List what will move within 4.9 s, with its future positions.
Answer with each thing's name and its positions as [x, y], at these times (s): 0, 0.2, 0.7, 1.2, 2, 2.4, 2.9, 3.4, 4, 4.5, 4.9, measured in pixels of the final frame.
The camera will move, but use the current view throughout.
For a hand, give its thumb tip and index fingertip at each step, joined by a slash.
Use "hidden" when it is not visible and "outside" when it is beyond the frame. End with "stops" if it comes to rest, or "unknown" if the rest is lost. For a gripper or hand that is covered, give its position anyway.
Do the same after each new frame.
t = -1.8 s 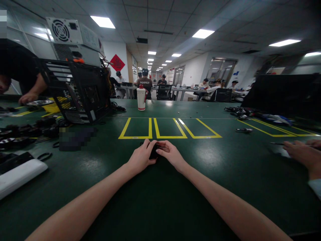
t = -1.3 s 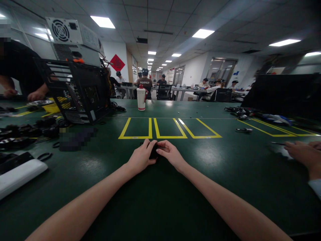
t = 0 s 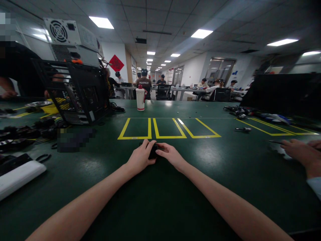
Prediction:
black round plastic threaded base: [152, 152] [152, 152] [152, 151] [145, 162] [145, 164] [145, 164] [145, 163] stops
black plastic screw knob: [156, 149] [156, 150] [156, 150] [151, 159] [150, 163] [150, 162] stops
left hand: [154, 158]/[157, 143] [155, 159]/[157, 143] [154, 159]/[157, 143] [149, 168]/[152, 151] stops
right hand: [157, 152]/[156, 145] [157, 154]/[157, 146] [157, 155]/[157, 145] [152, 165]/[152, 153] [152, 170]/[153, 158] [152, 167]/[152, 156] [152, 167]/[151, 155] [152, 167]/[152, 155] [152, 167]/[152, 157] [153, 167]/[153, 156] [152, 168]/[151, 154]

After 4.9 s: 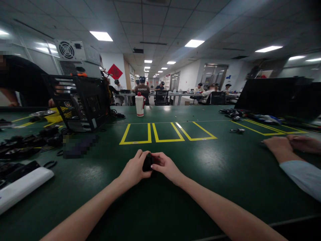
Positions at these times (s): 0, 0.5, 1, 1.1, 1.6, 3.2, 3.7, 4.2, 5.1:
black round plastic threaded base: [146, 163] [146, 163] [147, 163] [146, 163] [147, 160] hidden hidden hidden [153, 148]
black plastic screw knob: [151, 161] [151, 162] [156, 162] [157, 163] [159, 167] [191, 206] [191, 208] [179, 211] [157, 149]
right hand: [153, 168]/[152, 155] [155, 169]/[153, 159] [156, 170]/[155, 157] [158, 170]/[155, 156] [157, 175]/[155, 159] [180, 202]/[176, 190] [182, 204]/[177, 194] [172, 211]/[166, 204] [155, 145]/[155, 145]

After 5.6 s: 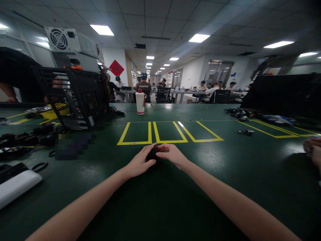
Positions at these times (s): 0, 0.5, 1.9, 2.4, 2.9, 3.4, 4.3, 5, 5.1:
black round plastic threaded base: [151, 155] [147, 156] [152, 163] [153, 162] [153, 161] [153, 160] stops
black plastic screw knob: [156, 152] [155, 156] [156, 161] [157, 159] [157, 158] [157, 157] stops
left hand: [155, 160]/[156, 143] [150, 162]/[150, 152] [157, 170]/[159, 153] [156, 169]/[158, 153] [157, 168]/[159, 151] [158, 167]/[158, 149] [155, 164]/[157, 149] stops
right hand: [157, 155]/[155, 149] [159, 162]/[157, 152] [158, 164]/[157, 156] [158, 163]/[157, 155] [158, 161]/[156, 152] [158, 157]/[156, 151] [157, 160]/[157, 153] [158, 158]/[157, 150] [158, 158]/[157, 150]

